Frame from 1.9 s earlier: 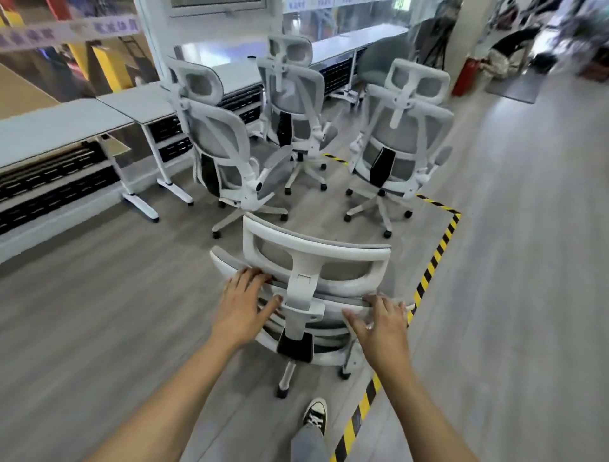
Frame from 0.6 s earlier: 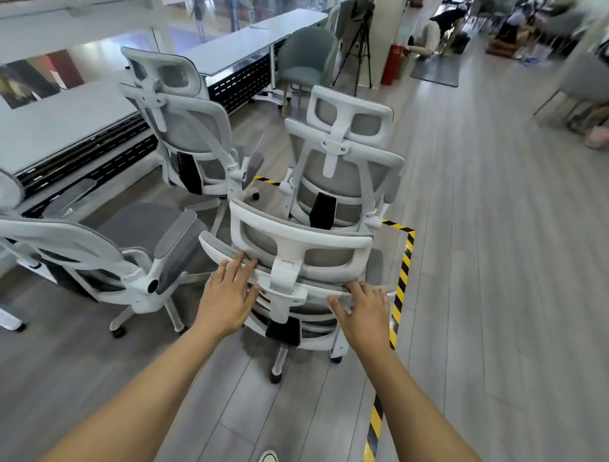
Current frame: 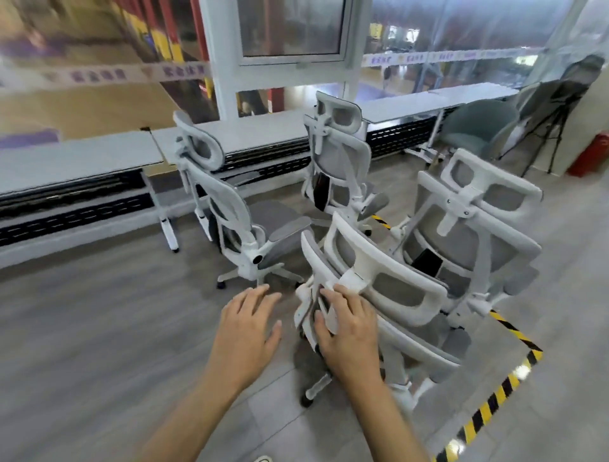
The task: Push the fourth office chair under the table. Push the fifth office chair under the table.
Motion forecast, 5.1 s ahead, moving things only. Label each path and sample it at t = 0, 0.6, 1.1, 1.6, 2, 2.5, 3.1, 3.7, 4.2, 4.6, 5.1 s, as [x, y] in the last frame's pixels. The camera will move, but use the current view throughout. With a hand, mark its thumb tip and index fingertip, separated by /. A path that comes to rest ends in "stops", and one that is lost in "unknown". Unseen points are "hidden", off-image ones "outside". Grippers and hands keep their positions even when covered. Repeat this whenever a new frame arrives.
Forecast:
right hand: [317, 317]/[321, 296] outside unknown

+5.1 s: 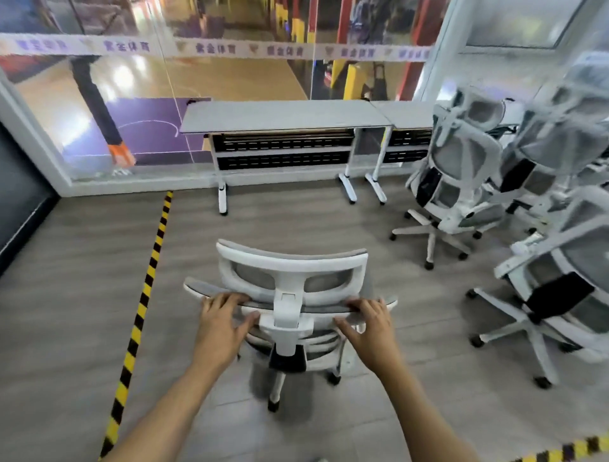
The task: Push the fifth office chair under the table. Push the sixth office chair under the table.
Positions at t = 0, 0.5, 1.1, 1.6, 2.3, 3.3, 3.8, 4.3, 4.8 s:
white mesh office chair: [290, 319] [314, 229] [322, 177] [337, 156] [344, 140] [349, 168] stops
left hand: [257, 312]/[250, 303] [295, 187]/[288, 184] [307, 135]/[304, 128] [321, 115]/[325, 112] [327, 104]/[332, 103] [318, 195]/[330, 197] [307, 383]/[316, 407] outside unknown
right hand: [335, 319]/[346, 309] [343, 204]/[352, 202] [340, 151]/[348, 155] [345, 132]/[351, 139] [347, 127]/[357, 126] [308, 217]/[318, 222] [242, 433]/outside unknown

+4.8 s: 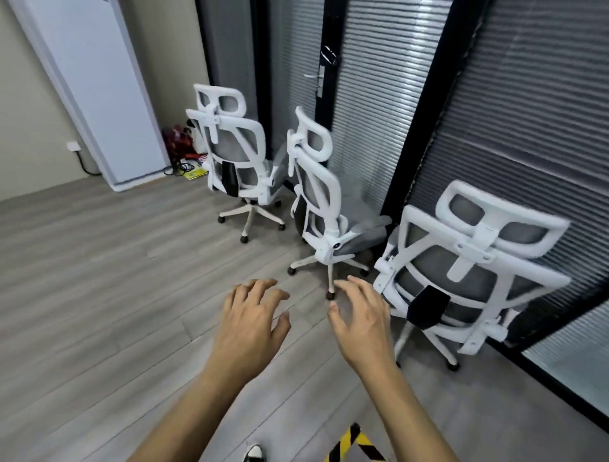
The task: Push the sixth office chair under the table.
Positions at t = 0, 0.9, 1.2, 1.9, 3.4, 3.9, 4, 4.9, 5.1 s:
white mesh office chair: [452, 281] [463, 258] [461, 263] [444, 315] hidden hidden hidden hidden hidden
left hand: [287, 311]/[289, 295] [450, 222]/[456, 213] [449, 233]/[447, 224] [429, 266]/[435, 263] unknown
right hand: [332, 303]/[334, 283] [506, 246]/[511, 241] [499, 260]/[518, 257] [453, 313]/[475, 333] unknown

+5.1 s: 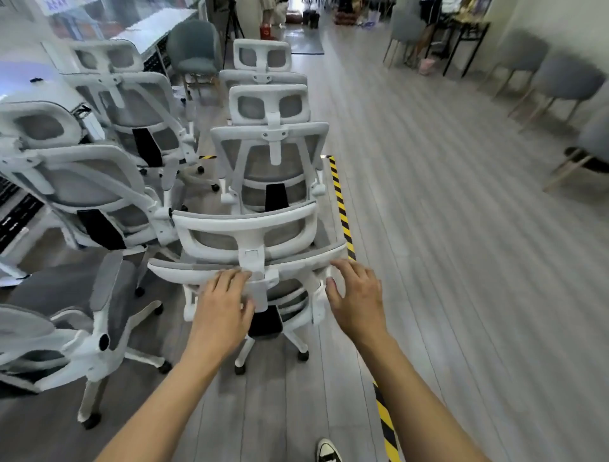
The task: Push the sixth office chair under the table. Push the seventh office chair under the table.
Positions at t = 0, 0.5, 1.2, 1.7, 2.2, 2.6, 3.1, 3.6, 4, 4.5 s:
left hand: [252, 300]/[252, 278] [446, 369]/[459, 345] outside unknown
right hand: [332, 281]/[335, 264] [524, 401]/[535, 372] unknown

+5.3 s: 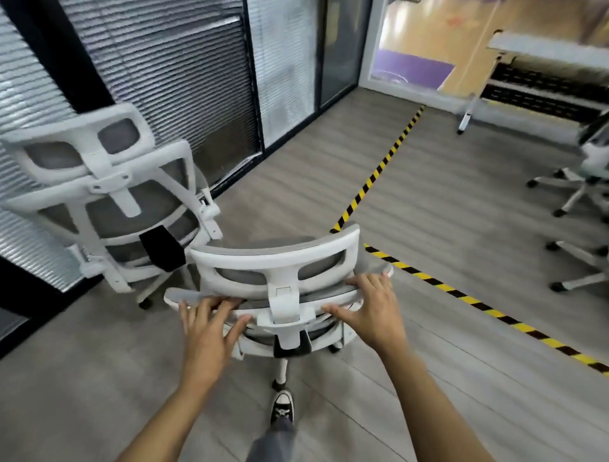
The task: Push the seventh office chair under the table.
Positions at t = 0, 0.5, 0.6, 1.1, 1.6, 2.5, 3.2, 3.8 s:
white mesh office chair: [285, 310] [376, 223] [392, 209] [449, 150] [479, 98] [512, 43] [521, 18] [522, 0]
left hand: [248, 317]/[240, 304] [362, 190]/[354, 189] [377, 175]/[372, 174] [440, 116]/[436, 119] [470, 77]/[466, 79] [509, 32]/[505, 27] [511, 23]/[516, 17] [524, 19]/[533, 19]
right hand: [326, 307]/[346, 287] [421, 211]/[437, 209] [434, 198]/[450, 198] [485, 137]/[498, 140] [505, 92]/[517, 96] [520, 48]/[523, 48] [519, 37]/[528, 34] [528, 26]/[541, 22]

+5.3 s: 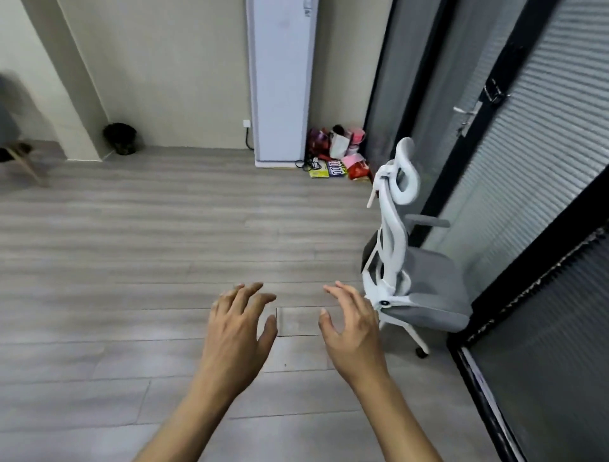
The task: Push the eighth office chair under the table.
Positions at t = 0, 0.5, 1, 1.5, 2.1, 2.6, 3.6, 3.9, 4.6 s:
white mesh office chair: [398, 252] [398, 252] [398, 252] [398, 252] [389, 256] [363, 282] outside outside outside
left hand: [273, 315]/[274, 295] [329, 199]/[331, 190] [341, 157]/[346, 152] [371, 161]/[379, 157] [379, 164]/[386, 170] [365, 176]/[374, 185] [254, 341]/[256, 369] outside unknown
right hand: [327, 305]/[329, 284] [367, 202]/[371, 191] [370, 172]/[375, 163] [385, 186]/[392, 180] [378, 183]/[384, 195] [340, 193]/[339, 202] [184, 325]/[163, 343] [87, 438]/[59, 447] outside

